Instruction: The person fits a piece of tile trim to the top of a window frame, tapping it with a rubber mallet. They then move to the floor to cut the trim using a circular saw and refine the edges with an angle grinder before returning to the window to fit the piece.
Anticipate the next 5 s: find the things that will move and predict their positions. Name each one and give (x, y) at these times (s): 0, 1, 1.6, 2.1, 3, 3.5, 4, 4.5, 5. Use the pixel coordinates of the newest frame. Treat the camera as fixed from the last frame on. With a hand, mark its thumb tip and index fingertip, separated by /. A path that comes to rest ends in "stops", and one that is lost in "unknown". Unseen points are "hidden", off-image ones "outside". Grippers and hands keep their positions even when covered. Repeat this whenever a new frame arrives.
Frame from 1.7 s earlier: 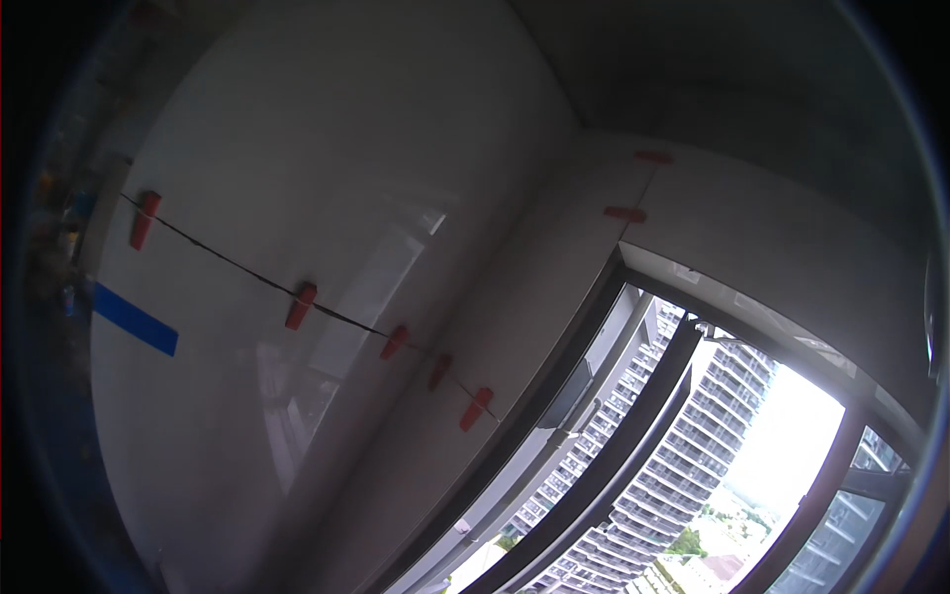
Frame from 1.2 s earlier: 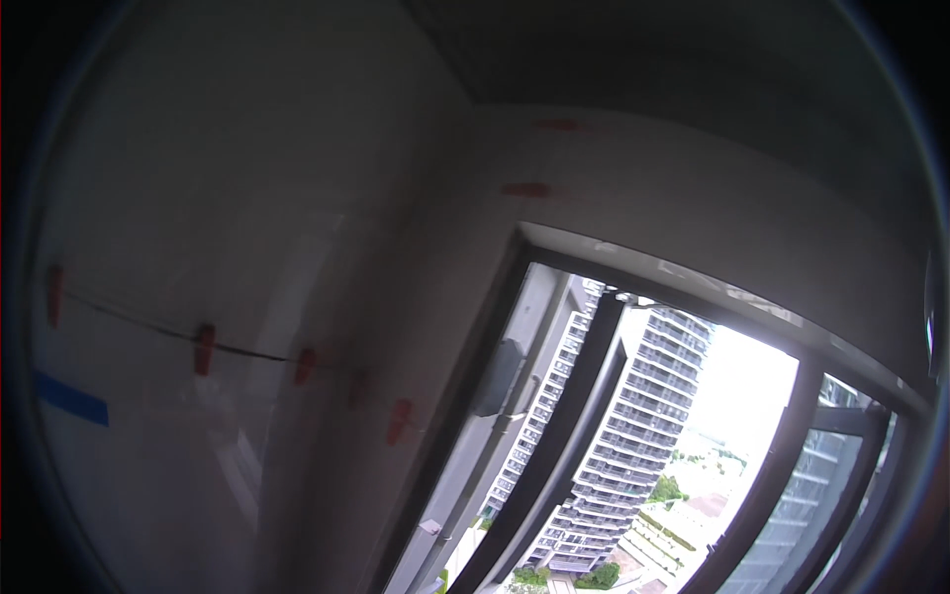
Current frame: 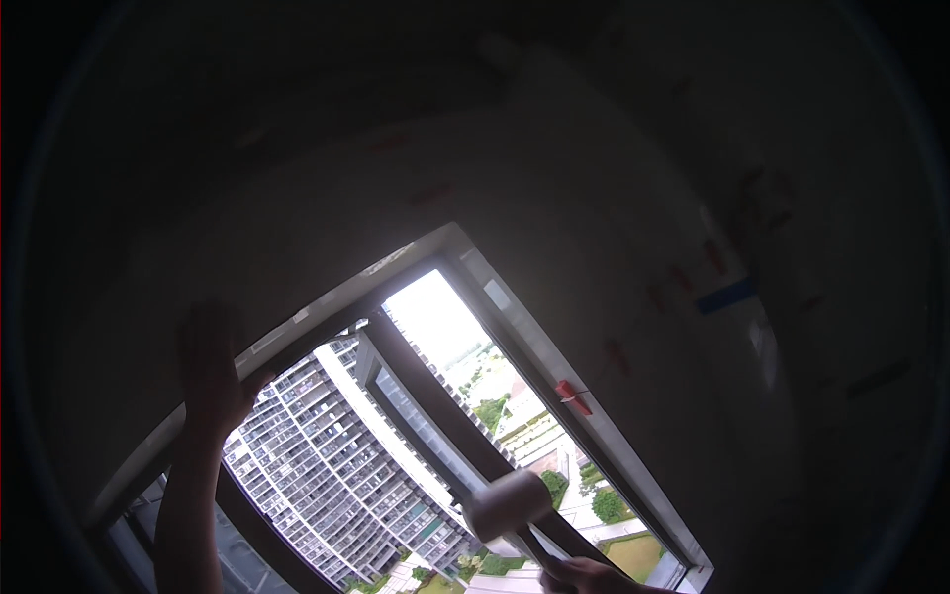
white rubber mallet: (520, 523) (408, 316) (401, 324) (497, 480) (463, 327) (538, 514) outside outside outside
left hand: (258, 374)/(224, 312) (243, 373)/(208, 311) (236, 375)/(211, 318) (234, 377)/(201, 320) (240, 377)/(210, 316) (210, 394)/(195, 348) unknown
right hand: (549, 559)/(565, 583) (415, 323)/(400, 353) (410, 338)/(406, 375) (529, 503)/(542, 525) (474, 341)/(494, 377) (565, 527)/(584, 551) outside outside outside

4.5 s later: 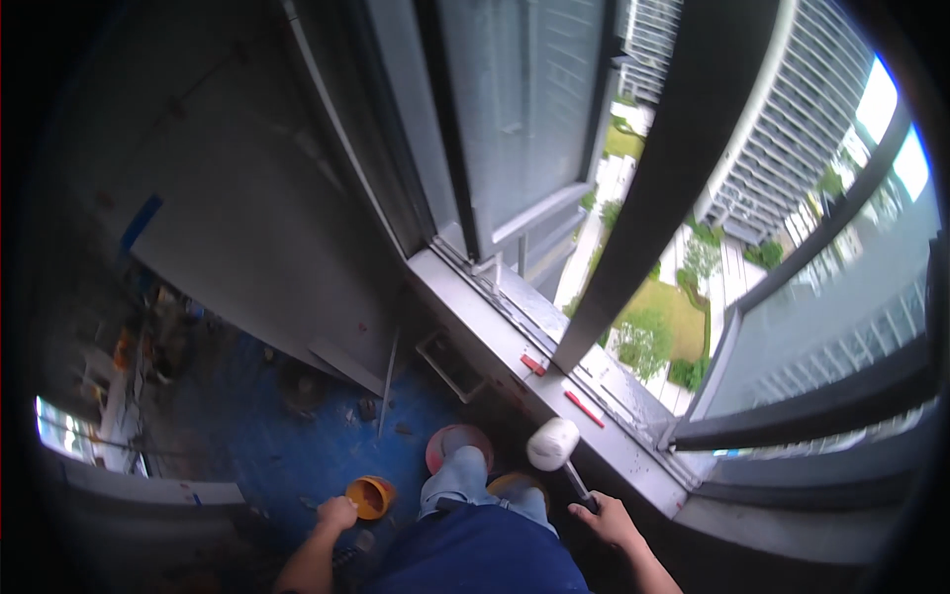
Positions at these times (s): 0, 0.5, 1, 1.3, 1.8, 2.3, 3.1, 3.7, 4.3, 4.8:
white rubber mallet: (564, 459) (491, 343) (507, 328) (509, 327) (484, 330) (497, 349) stops
long narrow tile trim strip: (346, 364) (346, 364) (346, 364) (346, 364) (346, 364) (346, 364) (346, 373) hidden hidden (350, 303)
left hand: (359, 505)/(352, 508) (386, 541)/(369, 535) (380, 539)/(377, 547) (432, 573)/(435, 589) (441, 570)/(444, 577) (404, 554)/(409, 556) (393, 461)/(395, 464) (357, 502)/(364, 510) (334, 421)/(333, 421) (329, 383)/(325, 368)
right hand: (573, 505)/(586, 506) (520, 388)/(537, 386) (545, 367)/(561, 357) (548, 369)/(562, 354) (514, 379)/(523, 372) (450, 382)/(459, 375) (332, 348)/(334, 340) (326, 368)/(325, 360) (303, 326)/(310, 324) (294, 276)/(293, 274)

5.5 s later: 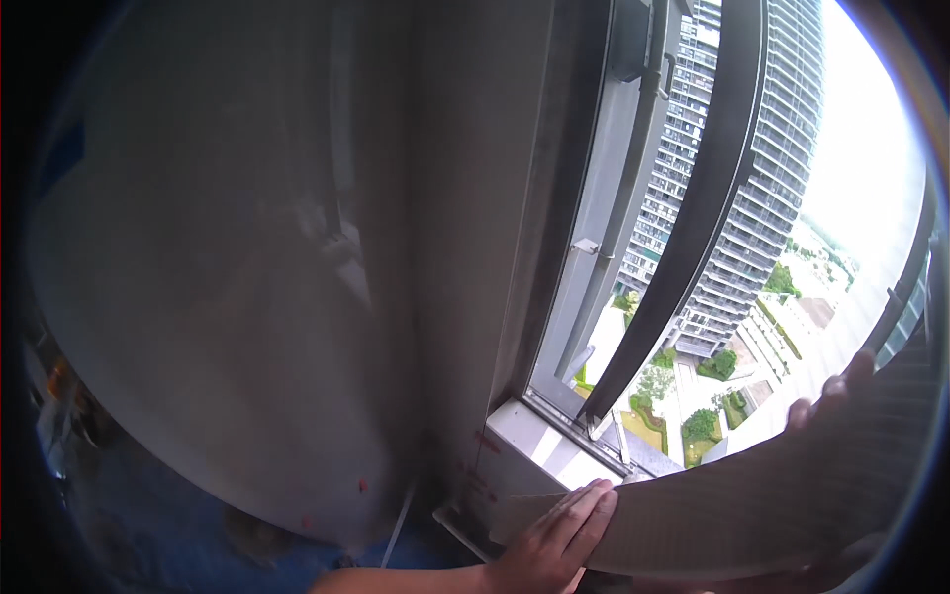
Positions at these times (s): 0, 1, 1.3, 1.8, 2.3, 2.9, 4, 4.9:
long narrow tile trim strip: (712, 515) (680, 234) (677, 210) (647, 194) (629, 206) (621, 189) (623, 93) (636, 52)
left hand: (577, 552)/(612, 497) (525, 402)/(532, 381) (525, 401)/(518, 385) (512, 399)/(506, 384) (512, 392)/(499, 383) (523, 247)/(506, 248) (575, 1)/(548, 1) (580, 9)/(545, 6)
right hand: (868, 422)/(859, 342) (696, 179)/(717, 156) (670, 196)/(703, 167) (633, 186)/(675, 161) (611, 182)/(665, 157) (551, 159)/(628, 135) (521, 164)/(583, 145) (585, 81)/(626, 65)

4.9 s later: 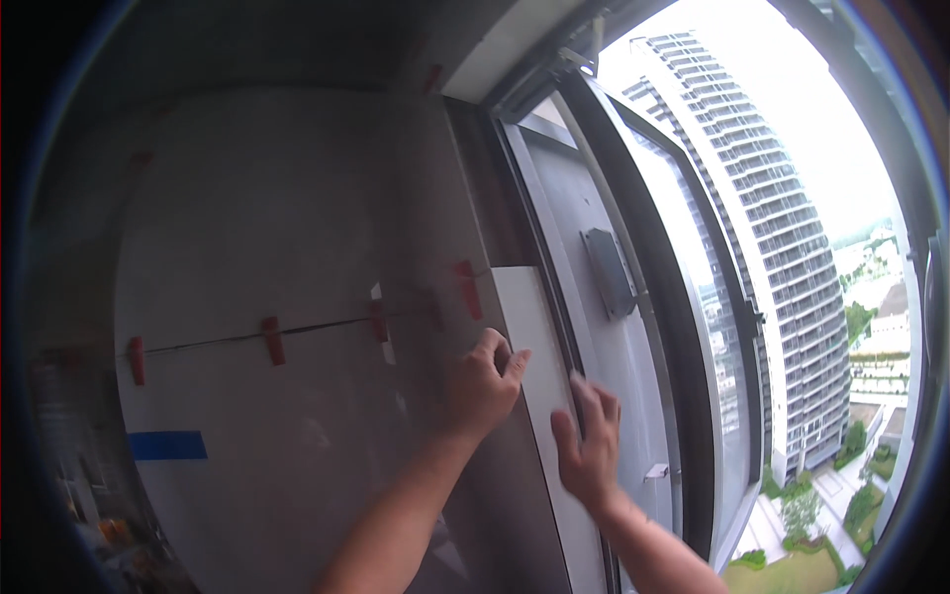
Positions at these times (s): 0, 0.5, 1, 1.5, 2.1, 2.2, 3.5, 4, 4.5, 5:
long narrow tile trim strip: (549, 408) (542, 400) (562, 455) (570, 488) (556, 500) (558, 500) hidden hidden hidden hidden
left hand: (524, 350)/(501, 360) (536, 366)/(512, 366) (547, 349)/(524, 316) (509, 345)/(491, 314) (504, 373)/(485, 344) (509, 371)/(485, 343) unknown
right hand: (544, 416)/(572, 378) (491, 303)/(503, 262) (506, 298)/(517, 239) (494, 342)/(509, 283) (498, 345)/(519, 286) (501, 345)/(522, 286) unknown

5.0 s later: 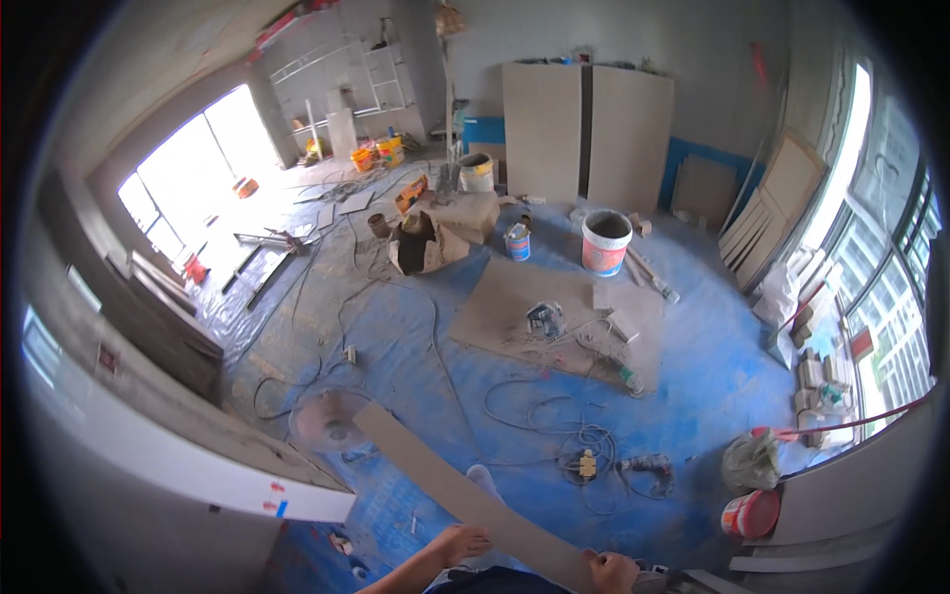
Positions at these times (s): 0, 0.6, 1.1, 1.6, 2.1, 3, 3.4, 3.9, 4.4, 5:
long narrow tile trim strip: (463, 497) (443, 309) (461, 265) (504, 272) (518, 306) (523, 312) stops
handheld circular saw: (545, 319) (545, 319) (545, 319) (549, 320) (561, 344) (556, 334) stops
left hand: (476, 528)/(485, 531) (476, 342)/(478, 330) (471, 263)/(463, 265) (508, 266)/(501, 261) (526, 310)/(520, 304) (530, 312)/(523, 305) stops
right hand: (588, 557)/(595, 558) (510, 367)/(521, 388) (566, 307)/(575, 317) (536, 321)/(540, 326) (556, 352)/(560, 355) (545, 342)/(550, 342) (547, 339)/(553, 339) stops

